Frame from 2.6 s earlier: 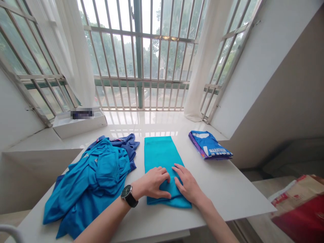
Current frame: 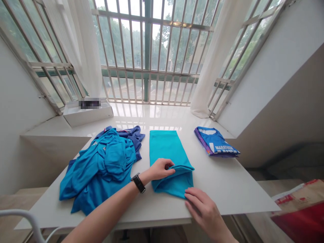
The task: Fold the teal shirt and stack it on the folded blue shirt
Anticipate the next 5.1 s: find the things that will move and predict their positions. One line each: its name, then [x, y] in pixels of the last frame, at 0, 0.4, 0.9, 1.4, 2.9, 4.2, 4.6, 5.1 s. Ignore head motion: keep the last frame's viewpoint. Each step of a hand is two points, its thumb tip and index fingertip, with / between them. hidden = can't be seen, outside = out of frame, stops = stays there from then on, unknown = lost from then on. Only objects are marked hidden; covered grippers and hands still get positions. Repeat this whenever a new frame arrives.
left hand: [175, 171]/[175, 170] [175, 171]/[175, 170] [173, 175]/[178, 175] [174, 183]/[172, 184] [165, 190]/[170, 188] [161, 189]/[166, 187] [158, 183]/[166, 179] [160, 176]/[158, 178]
right hand: [189, 202]/[183, 196] [188, 186]/[184, 184] [183, 177]/[183, 177] [186, 177]/[185, 176] [194, 187]/[185, 187] [178, 192]/[173, 179] [189, 183]/[178, 177] [184, 169]/[184, 170]

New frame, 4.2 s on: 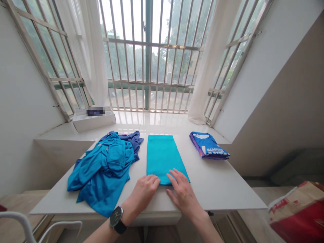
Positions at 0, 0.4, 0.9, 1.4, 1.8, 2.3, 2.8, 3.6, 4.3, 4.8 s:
left hand: [156, 184]/[160, 183] [152, 178]/[160, 175] [154, 172]/[153, 174] [156, 161]/[148, 166] [156, 160]/[149, 167] [154, 161]/[145, 169] [163, 170]/[167, 160] [164, 179]/[167, 161] stops
right hand: [171, 188]/[166, 175] [181, 180]/[171, 175] [176, 167]/[176, 168] [174, 160]/[177, 163] [175, 160]/[178, 164] [175, 158]/[180, 164] [176, 152]/[178, 156] [176, 174]/[174, 168] [186, 169]/[184, 173] [174, 169]/[172, 158]

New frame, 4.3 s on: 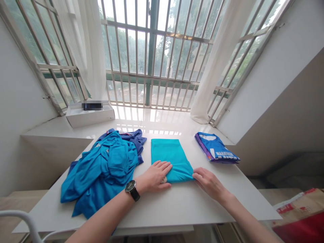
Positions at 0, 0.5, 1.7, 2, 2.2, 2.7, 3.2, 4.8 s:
teal shirt with red star logo: [170, 161] [169, 160] [172, 165] [174, 162] [176, 163] [180, 179] [173, 169] [170, 160]
left hand: [171, 187]/[175, 166] [172, 187]/[174, 166] [162, 168]/[165, 159] [160, 164]/[160, 158] [166, 168]/[160, 167] [174, 186]/[175, 178] [167, 180]/[167, 164] unknown
right hand: [197, 175]/[193, 179] [183, 175]/[181, 163] [176, 185]/[181, 169] [181, 183]/[180, 170] [197, 180]/[191, 170] [204, 190]/[202, 175] [190, 170]/[190, 158] [183, 155]/[180, 151]

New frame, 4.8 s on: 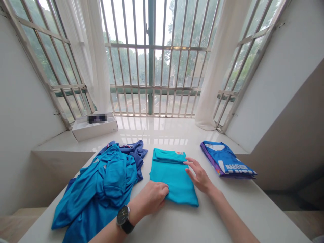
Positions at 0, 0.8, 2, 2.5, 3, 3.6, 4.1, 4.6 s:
teal shirt with red star logo: [172, 175] [172, 170] [172, 167] stops
right hand: [186, 170]/[183, 164] [181, 201]/[175, 187] [185, 172]/[183, 168] [185, 168]/[191, 174] [186, 167]/[192, 174] [188, 167]/[189, 171] stops

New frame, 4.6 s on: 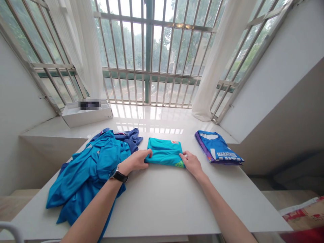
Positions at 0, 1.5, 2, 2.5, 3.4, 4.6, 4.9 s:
teal shirt with red star logo: [165, 153] [162, 154] [164, 168] [171, 178] [170, 178] [173, 167] [173, 168]
left hand: [146, 164]/[153, 157] [157, 156]/[157, 155] [160, 162]/[161, 156] [167, 170]/[166, 166] [157, 181]/[159, 170] [161, 159]/[157, 155] [159, 160]/[155, 156]
right hand: [181, 155]/[182, 158] [179, 155]/[176, 153] [174, 170]/[170, 173] [178, 157]/[179, 159] [178, 158]/[180, 161] [185, 155]/[186, 159] [185, 155]/[186, 159]

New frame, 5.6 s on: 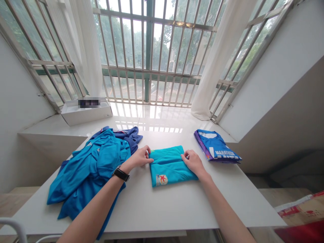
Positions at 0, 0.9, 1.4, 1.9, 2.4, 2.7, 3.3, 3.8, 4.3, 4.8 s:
left hand: [154, 160]/[151, 155] [156, 170]/[148, 170] [156, 170]/[149, 171] [155, 171]/[154, 168] [155, 166]/[152, 166] [154, 166]/[150, 165] [159, 161]/[158, 161] [161, 164]/[159, 166] [162, 164]/[162, 164] [162, 161]/[161, 161]
right hand: [183, 155]/[184, 158] [185, 164]/[188, 162] [185, 165]/[187, 163] [186, 164]/[190, 164] [185, 163]/[188, 163] [185, 161]/[188, 163] [184, 161]/[189, 162] [185, 161]/[186, 162] [183, 152]/[184, 152] [180, 153]/[181, 152]

